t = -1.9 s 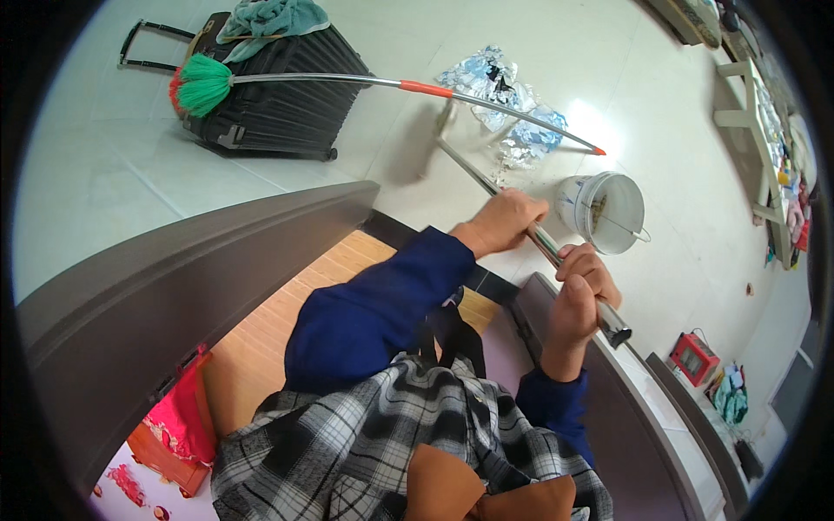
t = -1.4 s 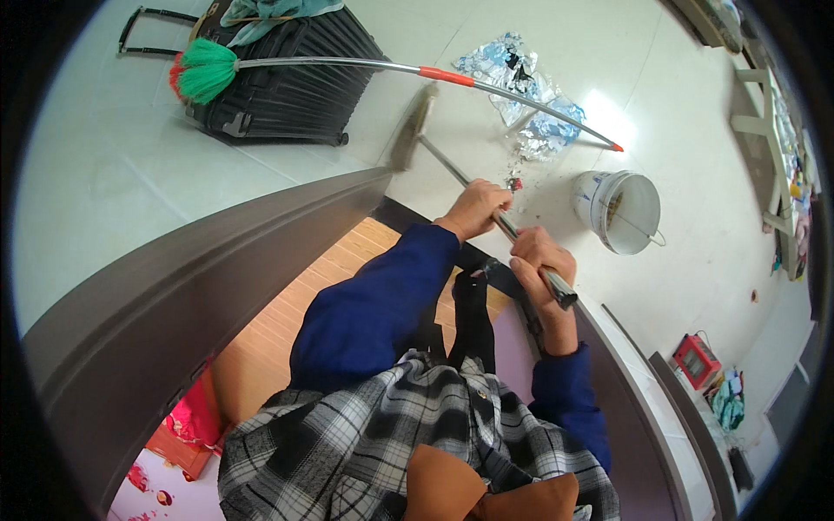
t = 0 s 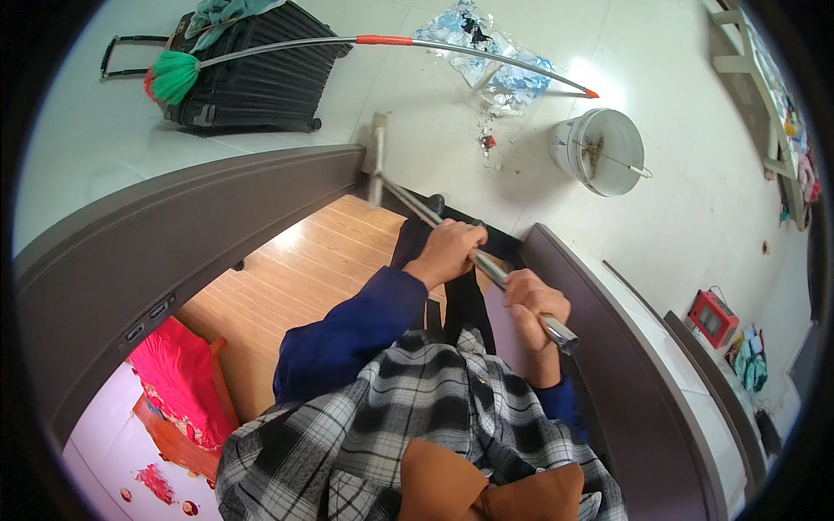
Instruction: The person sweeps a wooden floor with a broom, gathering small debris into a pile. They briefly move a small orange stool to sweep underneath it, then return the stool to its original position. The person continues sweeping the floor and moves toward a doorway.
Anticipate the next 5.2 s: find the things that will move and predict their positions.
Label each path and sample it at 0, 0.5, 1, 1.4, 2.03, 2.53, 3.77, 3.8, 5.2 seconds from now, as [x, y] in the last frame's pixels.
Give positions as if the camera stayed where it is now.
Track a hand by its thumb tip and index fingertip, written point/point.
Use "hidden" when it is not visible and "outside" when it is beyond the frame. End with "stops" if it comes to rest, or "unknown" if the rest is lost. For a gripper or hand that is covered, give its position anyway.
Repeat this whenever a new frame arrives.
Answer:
metal-handled broom with tan bristles: [417, 206] [497, 203] [569, 241] [590, 216] [590, 139] [676, 249] [657, 229] [655, 230] [583, 197]
left hand: [472, 249]/[477, 243] [537, 240]/[539, 238] [569, 308]/[605, 276] [603, 309]/[598, 283] [591, 312]/[590, 260] [627, 328]/[636, 286] [649, 232]/[650, 218] [647, 229]/[647, 214] [585, 226]/[589, 200]
right hand: [511, 303]/[524, 316] [561, 291]/[573, 304] [610, 338]/[609, 360] [553, 227]/[552, 235] [519, 156]/[530, 166] [618, 226]/[624, 234] [619, 188]/[623, 202] [616, 185]/[620, 199] [514, 126]/[523, 138]

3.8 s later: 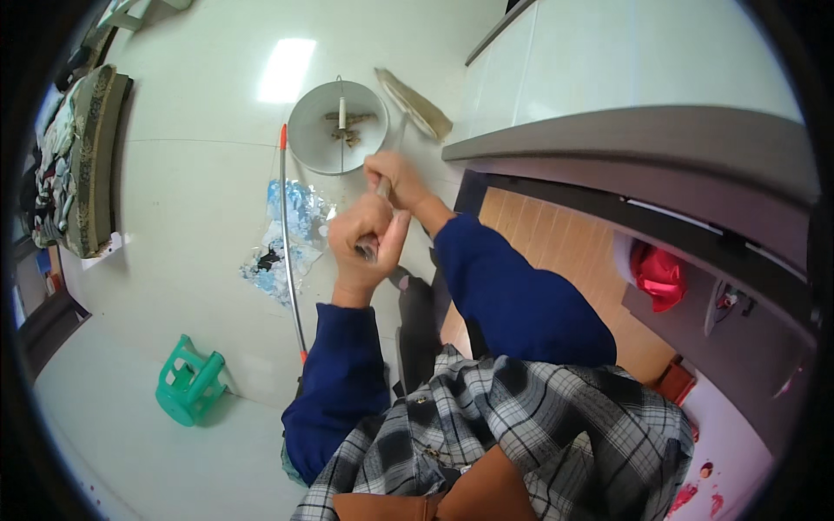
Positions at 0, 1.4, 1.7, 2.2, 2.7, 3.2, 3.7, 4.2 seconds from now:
metal-handled broom with tan bristles: [397, 141] [378, 307] [394, 306] [471, 266] [371, 310] [377, 293] [348, 301] [322, 258]
left hand: [399, 213]/[381, 237] [415, 418]/[396, 442] [436, 446]/[412, 466] [459, 378]/[437, 389] [457, 437]/[444, 450] [380, 399]/[362, 414] [360, 429]/[342, 447] [354, 337]/[336, 366]
right hand: [366, 187]/[380, 177] [356, 361]/[363, 353] [364, 368]/[376, 359] [421, 314]/[426, 312] [375, 368]/[383, 361] [345, 338]/[356, 332] [324, 355]/[333, 350] [306, 312]/[317, 299]

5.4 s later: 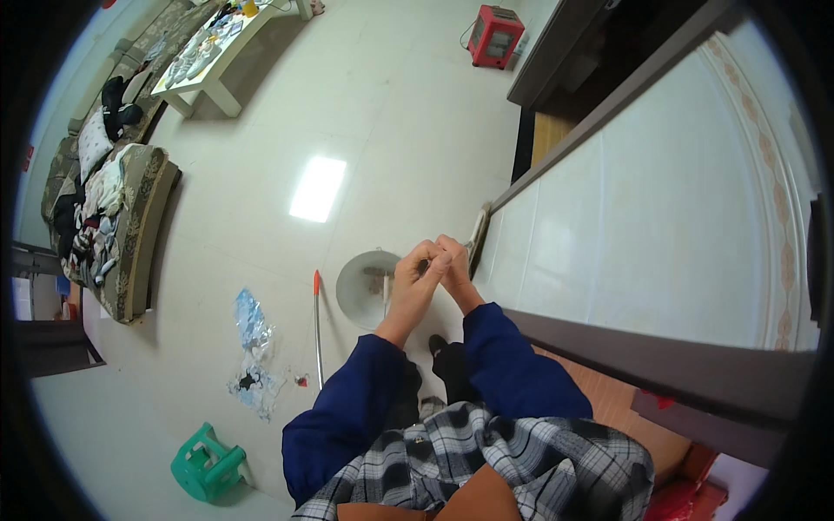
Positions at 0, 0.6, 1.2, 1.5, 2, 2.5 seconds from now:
metal-handled broom with tan bristles: [472, 244] [407, 184] [464, 218] [456, 208] stops
left hand: [443, 255]/[440, 269] [476, 173]/[463, 174] [388, 317]/[380, 306] [361, 380]/[357, 379] [353, 452]/[345, 451] [364, 463]/[356, 463]
right hand: [423, 251]/[441, 255] [421, 179]/[426, 190] [495, 214]/[506, 215] [504, 238]/[513, 238] [436, 304]/[446, 292] [400, 302]/[416, 283]

